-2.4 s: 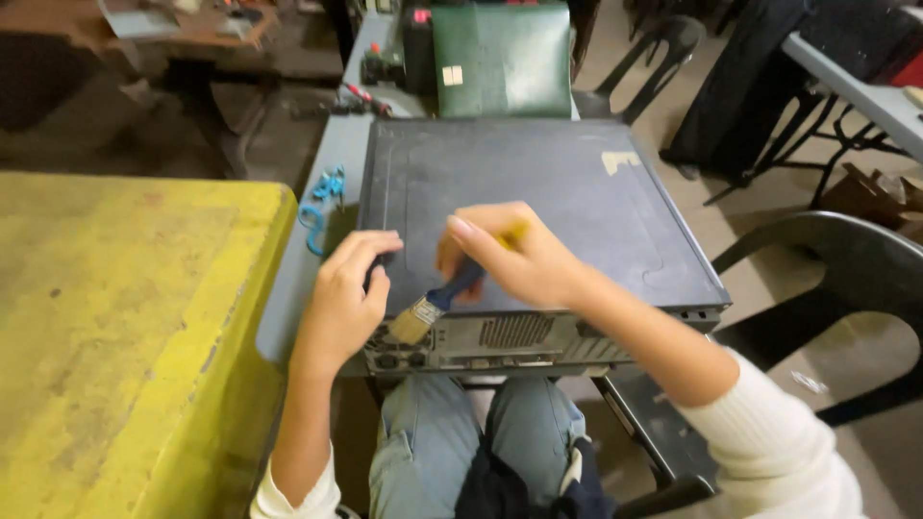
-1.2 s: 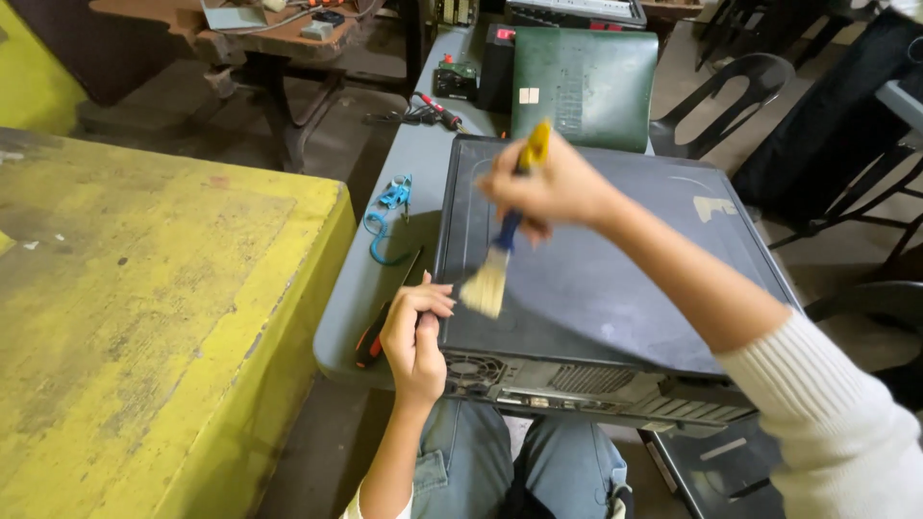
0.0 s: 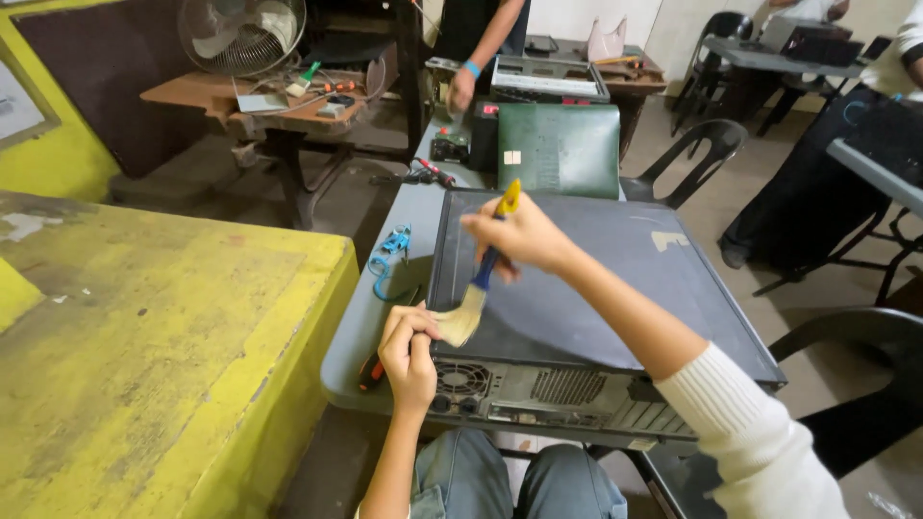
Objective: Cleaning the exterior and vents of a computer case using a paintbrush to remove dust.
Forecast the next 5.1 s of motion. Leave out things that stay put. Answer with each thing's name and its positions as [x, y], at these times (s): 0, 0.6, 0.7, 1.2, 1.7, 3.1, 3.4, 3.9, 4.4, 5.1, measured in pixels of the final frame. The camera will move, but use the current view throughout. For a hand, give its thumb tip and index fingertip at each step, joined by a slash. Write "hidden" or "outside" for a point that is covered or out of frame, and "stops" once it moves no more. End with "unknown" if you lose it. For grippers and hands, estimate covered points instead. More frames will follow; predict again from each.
paintbrush with blue and yellow handle: [485, 270] [505, 238] [509, 250] [473, 216] [449, 202] [676, 178] [515, 163] [688, 193] [498, 186] [764, 196]
left hand: [422, 325]/[437, 343] [470, 305]/[466, 280] [462, 304]/[461, 287] [424, 327]/[452, 333] stops
right hand: [469, 218]/[487, 246] [488, 198]/[508, 229] [491, 200]/[507, 236] [447, 171]/[472, 204] [423, 162]/[444, 190] [662, 137]/[667, 161] [515, 128]/[517, 154] [692, 144]/[696, 168] [501, 151]/[509, 168] [767, 156]/[766, 167]

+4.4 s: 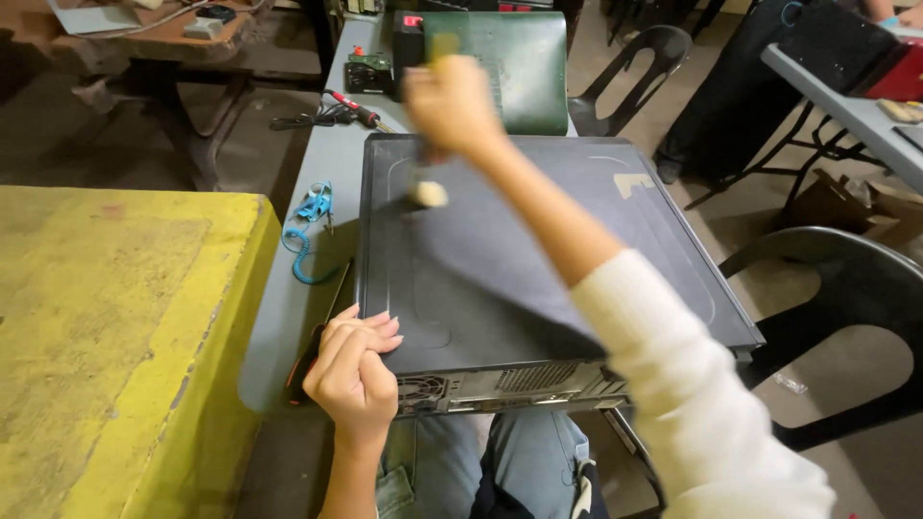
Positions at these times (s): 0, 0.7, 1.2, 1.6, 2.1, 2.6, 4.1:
paintbrush with blue and yellow handle: [433, 130] [737, 122] [439, 167] [804, 164] [384, 228] [838, 167] [581, 300]
right hand: [431, 81]/[444, 105] [744, 73]/[742, 87] [443, 102]/[457, 138] [793, 108]/[812, 141] [383, 143]/[391, 210] [817, 142]/[822, 159] [567, 239]/[579, 297]

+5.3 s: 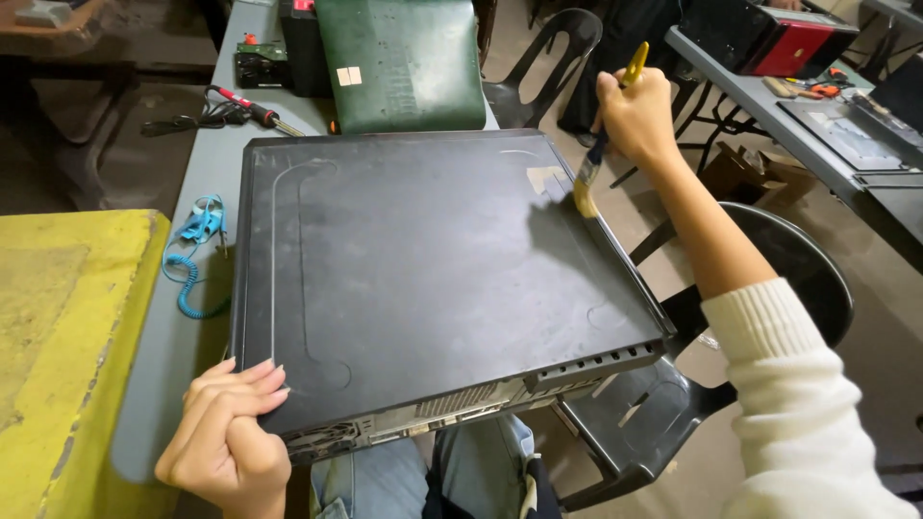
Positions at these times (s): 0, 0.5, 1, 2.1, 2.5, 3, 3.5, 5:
paintbrush with blue and yellow handle: [603, 137] [585, 97] [643, 114] [685, 183] [718, 245] [786, 331] outside [669, 361]
dark grey computer case: [433, 281] [433, 281] [433, 281] [433, 281] [433, 281] [433, 281] [433, 281] [475, 261]
left hand: [244, 419]/[282, 403] [244, 421]/[280, 406] [246, 417]/[282, 401] [244, 414]/[281, 400] [244, 413]/[281, 399] [242, 413]/[280, 400] [241, 414]/[278, 400] [294, 447]/[340, 445]
right hand: [601, 74]/[602, 109] [597, 43]/[593, 87] [647, 58]/[641, 112] [669, 121]/[682, 164] [711, 178]/[717, 215] [762, 273]/[762, 305] outside [657, 333]/[647, 351]

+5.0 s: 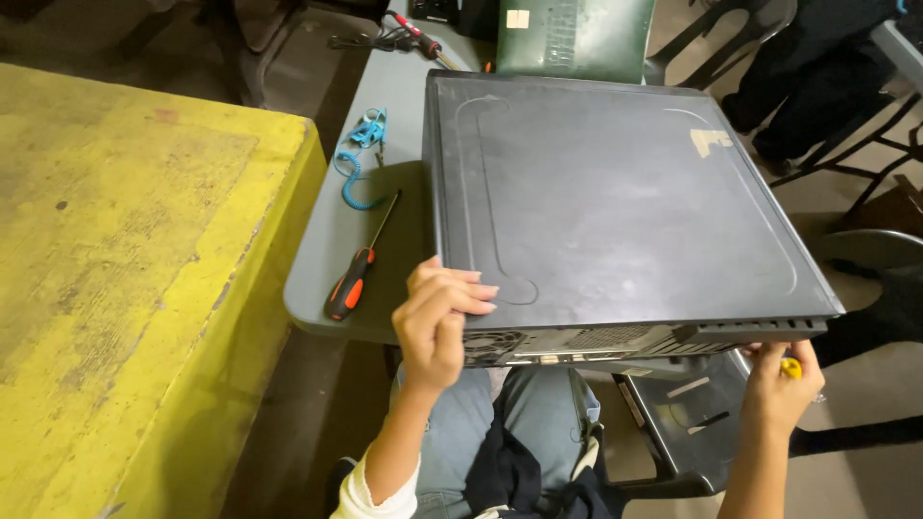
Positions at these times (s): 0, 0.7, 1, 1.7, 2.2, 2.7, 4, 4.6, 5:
paintbrush with blue and yellow handle: [786, 365] [783, 281] [787, 278] [472, 393] [338, 154] [345, 185] [359, 170] [366, 176] [372, 195]
dark grey computer case: [609, 213] [596, 203] [591, 198] [576, 205] stops
left hand: [453, 305]/[484, 317] [535, 328]/[565, 332] [546, 329]/[576, 327] [460, 391]/[494, 395] [336, 162]/[339, 178] [353, 183]/[329, 191] [356, 178]/[354, 179] [366, 186]/[359, 178] [372, 202]/[362, 205]
right hand: [781, 334]/[763, 349] [775, 252]/[758, 264] [800, 262]/[789, 256] [476, 469]/[479, 431] [545, 354]/[563, 318] stops

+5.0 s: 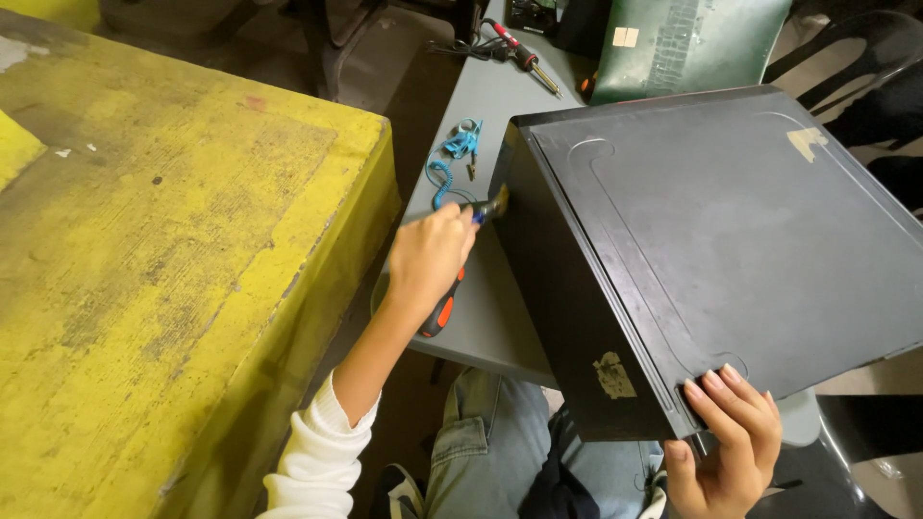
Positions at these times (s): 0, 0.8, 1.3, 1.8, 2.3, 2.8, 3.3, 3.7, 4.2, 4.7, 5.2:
paintbrush with blue and yellow handle: [473, 218] [474, 234] [494, 196] [481, 267] [483, 269] [498, 246] [501, 286] [504, 304] [537, 306] [502, 354] [514, 360]
left hand: [472, 226]/[461, 227] [471, 238]/[454, 250] [491, 207]/[487, 194] [483, 274]/[460, 289] [481, 276]/[471, 279] [496, 258]/[490, 239] [498, 295]/[488, 298] [503, 315]/[490, 311] [534, 325]/[527, 293] [499, 365]/[486, 360] [510, 372]/[499, 364]

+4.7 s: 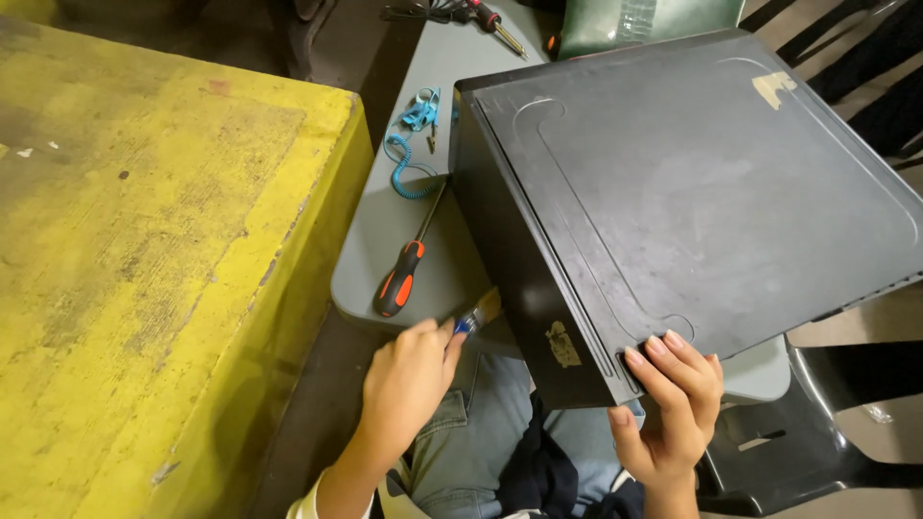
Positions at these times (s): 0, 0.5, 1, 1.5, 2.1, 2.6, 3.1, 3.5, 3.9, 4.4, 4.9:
paintbrush with blue and yellow handle: [463, 327] [472, 333] [469, 326] [476, 350] [474, 375] [493, 373] [475, 400] [502, 381] [492, 428] [519, 443] [478, 436]
left hand: [460, 339]/[448, 334] [468, 345]/[459, 338] [466, 339]/[464, 313] [475, 359]/[472, 338] [472, 383]/[460, 383] [489, 390]/[488, 355] [476, 413]/[470, 405] [499, 397]/[496, 363] [490, 440]/[489, 419] [514, 451]/[513, 413] [480, 447]/[473, 435]
right hand: [623, 404]/[633, 359] [622, 406]/[632, 358] [623, 407]/[633, 359] [621, 407]/[633, 358] [620, 406]/[631, 359] [623, 406]/[631, 359] [620, 409]/[631, 361] [638, 404]/[629, 358] [656, 408]/[629, 357] stops

